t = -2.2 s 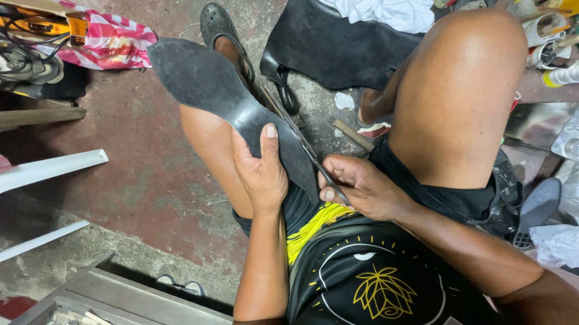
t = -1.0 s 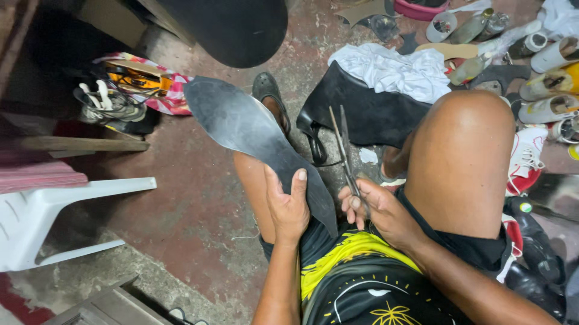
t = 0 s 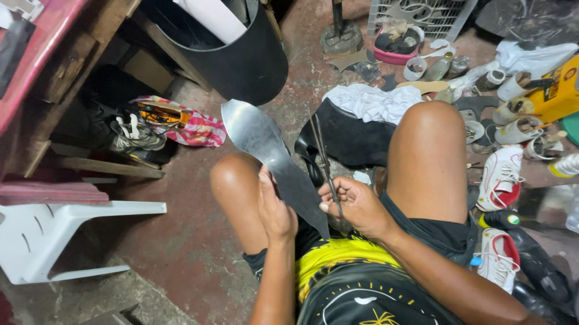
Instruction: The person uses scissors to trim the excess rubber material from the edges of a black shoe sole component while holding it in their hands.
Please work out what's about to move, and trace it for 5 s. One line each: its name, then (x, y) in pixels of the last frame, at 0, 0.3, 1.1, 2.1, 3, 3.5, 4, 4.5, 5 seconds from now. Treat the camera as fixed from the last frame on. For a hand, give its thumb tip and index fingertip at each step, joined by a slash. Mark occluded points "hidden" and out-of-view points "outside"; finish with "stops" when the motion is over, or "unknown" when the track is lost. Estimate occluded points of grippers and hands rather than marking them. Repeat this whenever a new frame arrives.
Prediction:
black rubber shoe sole: (275, 160) (278, 164) (275, 128) (256, 74) (251, 77) (251, 78) (253, 78) (253, 80) (250, 82)
large metal scissors: (326, 166) (327, 164) (327, 137) (314, 110) (307, 124) stops
left hand: (261, 179)/(275, 160) (264, 175)/(274, 164) (281, 143)/(280, 127) (271, 96)/(258, 81) (270, 104)/(256, 89) stops
right hand: (321, 206)/(320, 195) (320, 203)/(319, 194) (322, 176)/(322, 166) (326, 139)/(330, 145) (319, 153)/(330, 156) (317, 153)/(326, 159) (320, 157)/(330, 159) (318, 154)/(327, 158) (316, 159)/(333, 160)

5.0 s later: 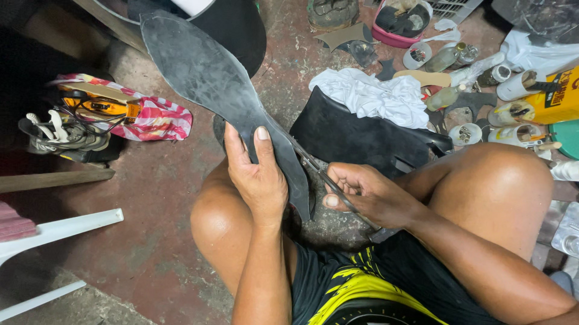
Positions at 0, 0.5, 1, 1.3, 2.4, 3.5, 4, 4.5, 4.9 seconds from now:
black rubber shoe sole: (232, 99) (246, 99) (242, 103) (241, 99) (254, 105) (259, 106) (260, 111) (267, 108) (261, 106)
left hand: (260, 130)/(238, 109) (267, 130)/(264, 128) (261, 131)/(258, 126) (266, 132)/(262, 128) (272, 133)/(270, 129) (276, 132)/(272, 128) (276, 130)/(272, 126) (284, 133)/(280, 129) (275, 134)/(275, 130)

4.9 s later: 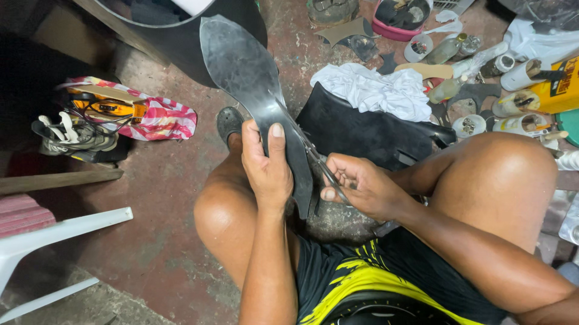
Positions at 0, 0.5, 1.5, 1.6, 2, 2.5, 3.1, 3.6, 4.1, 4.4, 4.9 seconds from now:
black rubber shoe sole: (261, 102) (260, 103) (260, 102) (257, 101) (250, 106) (258, 110) (254, 108) (253, 112) (250, 110) (247, 110) (260, 112)
left hand: (275, 130)/(275, 126) (273, 122)/(272, 116) (276, 122)/(272, 119) (275, 123)/(273, 123) (269, 123)/(264, 110) (276, 128)/(270, 111) (272, 125)/(265, 110) (265, 122)/(263, 109) (267, 120)/(265, 111) (261, 120)/(259, 109) (276, 124)/(271, 109)
right hand: (321, 195)/(333, 190) (323, 192)/(333, 192) (323, 186)/(327, 188) (323, 186)/(330, 189) (318, 190)/(332, 192) (315, 188)/(322, 191) (312, 189)/(326, 191) (318, 183)/(324, 190) (318, 185)/(329, 190) (313, 186)/(329, 190) (321, 178)/(318, 187)

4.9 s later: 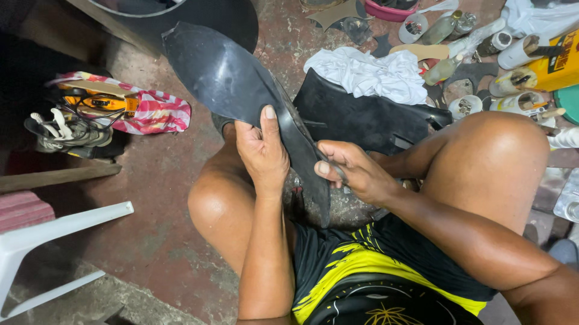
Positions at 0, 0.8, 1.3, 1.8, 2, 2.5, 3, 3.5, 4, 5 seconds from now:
left hand: (268, 111)/(263, 96) (256, 109)/(257, 98) (271, 107)/(272, 98) (266, 107)/(272, 103) (266, 106)/(269, 100) (275, 109)/(275, 100) (262, 110)/(264, 100) (270, 105)/(271, 97) (265, 100)/(270, 98) (252, 108)/(262, 97)
right hand: (316, 164)/(315, 174) (313, 175)/(328, 175) (315, 172)/(313, 175) (314, 175)/(328, 178) (313, 176)/(323, 180) (317, 168)/(308, 169) (311, 178)/(323, 176) (315, 171)/(311, 171) (310, 171)/(322, 175) (311, 172)/(320, 173)

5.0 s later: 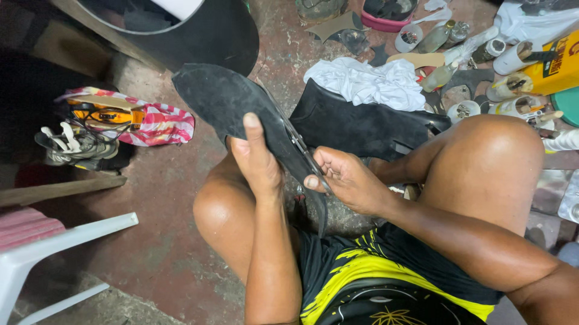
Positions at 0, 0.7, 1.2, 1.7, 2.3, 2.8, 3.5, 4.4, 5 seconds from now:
black rubber shoe sole: (252, 114) (259, 117) (265, 124) (258, 122) (263, 123) (264, 122) (295, 138) (351, 114) (362, 108)
large metal scissors: (296, 138) (299, 134) (298, 135) (295, 133) (301, 132) (302, 131) (338, 80) (376, 80) (388, 78)
left hand: (250, 120)/(259, 108) (265, 112)/(268, 106) (262, 113)/(266, 108) (261, 114)/(268, 111) (268, 113)/(272, 111) (271, 111)/(274, 110) (293, 123)/(294, 114) (350, 171)/(355, 159) (363, 187)/(357, 161)
right hand: (307, 179)/(317, 180) (307, 173)/(321, 177) (306, 173)/(319, 177) (303, 174)/(326, 174) (308, 168)/(321, 172) (311, 170)/(320, 172) (337, 122)/(331, 127) (364, 82)/(366, 88) (376, 64)/(375, 73)

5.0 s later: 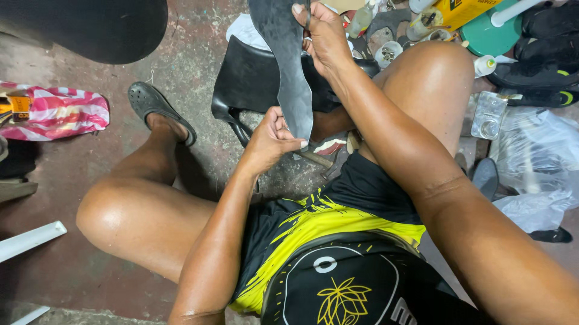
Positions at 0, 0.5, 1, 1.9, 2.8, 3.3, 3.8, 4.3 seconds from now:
black rubber shoe sole: (287, 54) (286, 53) (280, 58) (281, 49) (207, 112) (200, 106) (196, 107) (195, 108)
large metal scissors: (308, 13) (308, 11) (303, 10) outside (240, 72) (240, 91) (235, 103) (234, 104)
left hand: (305, 143)/(295, 117) (301, 145)/(295, 109) (305, 128)/(285, 102) (288, 107)/(279, 86) (176, 79)/(175, 75) (177, 79)/(175, 76) (168, 76)/(167, 73) (162, 76)/(163, 73)
right hand: outside/(292, 8) outside outside/(290, 12) (290, 0)/(297, 8) (254, 111)/(268, 118) (261, 131)/(268, 133) (256, 139)/(266, 142) (256, 145)/(265, 140)

